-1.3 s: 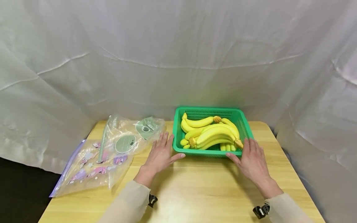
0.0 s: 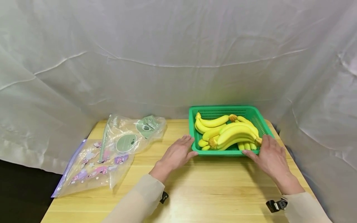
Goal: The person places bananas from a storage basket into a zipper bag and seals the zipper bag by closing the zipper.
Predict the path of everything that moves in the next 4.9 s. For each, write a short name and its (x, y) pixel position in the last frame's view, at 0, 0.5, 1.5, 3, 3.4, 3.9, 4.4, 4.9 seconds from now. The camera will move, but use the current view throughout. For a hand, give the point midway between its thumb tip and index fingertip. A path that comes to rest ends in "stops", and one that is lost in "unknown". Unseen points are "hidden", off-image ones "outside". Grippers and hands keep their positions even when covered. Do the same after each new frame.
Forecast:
green plastic basket: (231, 131) (239, 129) (250, 128) (253, 126) stops
clear zipper bag with green print: (132, 137) (132, 137) (132, 137) (132, 137) (132, 137) (137, 140) (153, 141) (171, 151)
left hand: (196, 145) (205, 144) (213, 144) (190, 136) (161, 134) (168, 142) (179, 153) (185, 170)
right hand: (255, 141) (244, 144) (244, 146) (245, 142) (239, 145) (238, 148) (229, 150) (221, 150)

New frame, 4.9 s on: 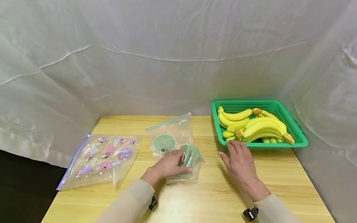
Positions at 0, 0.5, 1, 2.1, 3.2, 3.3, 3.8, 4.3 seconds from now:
clear zipper bag with green print: (174, 147) (174, 148) (186, 153) (170, 164) (170, 164) (170, 164) (171, 164) (172, 157)
left hand: (187, 166) (192, 149) (196, 165) (177, 168) (188, 164) (194, 165) (203, 169) (198, 156)
right hand: (224, 148) (215, 146) (211, 143) (195, 168) (209, 161) (211, 161) (212, 165) (206, 158)

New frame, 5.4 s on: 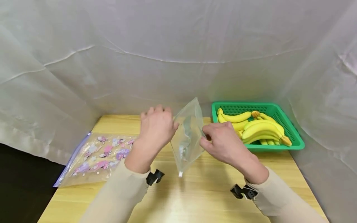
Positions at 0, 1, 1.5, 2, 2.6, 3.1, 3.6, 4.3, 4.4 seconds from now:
clear zipper bag with green print: (185, 138) (184, 156) (190, 153) (189, 151) (188, 163) (190, 159) (196, 151) (185, 134) (186, 132)
left hand: (173, 123) (177, 128) (175, 143) (184, 128) (192, 134) (193, 140) (197, 137) (186, 133) (183, 131)
right hand: (209, 140) (213, 145) (223, 140) (216, 149) (210, 139) (210, 135) (216, 129) (204, 126) (208, 127)

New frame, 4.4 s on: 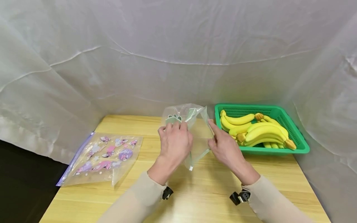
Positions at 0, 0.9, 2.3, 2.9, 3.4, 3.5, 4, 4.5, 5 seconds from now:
clear zipper bag with green print: (189, 133) (188, 156) (186, 155) stops
left hand: (186, 133) (173, 138) (178, 145) (177, 146) stops
right hand: (211, 129) (217, 154) (211, 142) (211, 143) (216, 140) (223, 138) (256, 127) (262, 126) (266, 127)

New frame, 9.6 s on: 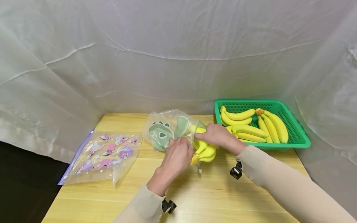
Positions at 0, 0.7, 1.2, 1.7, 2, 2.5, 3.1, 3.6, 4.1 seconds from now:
clear zipper bag with green print: (174, 135) (177, 130) (173, 138) (169, 141) (167, 146) (166, 147) (164, 147) (166, 145) (165, 144)
bunch of yellow bananas: (203, 147) (202, 138) (198, 141) (189, 144) (185, 147) (183, 149) (180, 151) stops
left hand: (191, 148) (190, 142) (190, 142) (182, 143) (175, 143) (167, 144) (171, 144) stops
right hand: (202, 138) (203, 134) (199, 136) (193, 139) (186, 139) (195, 141) (191, 148) (197, 153) (194, 152)

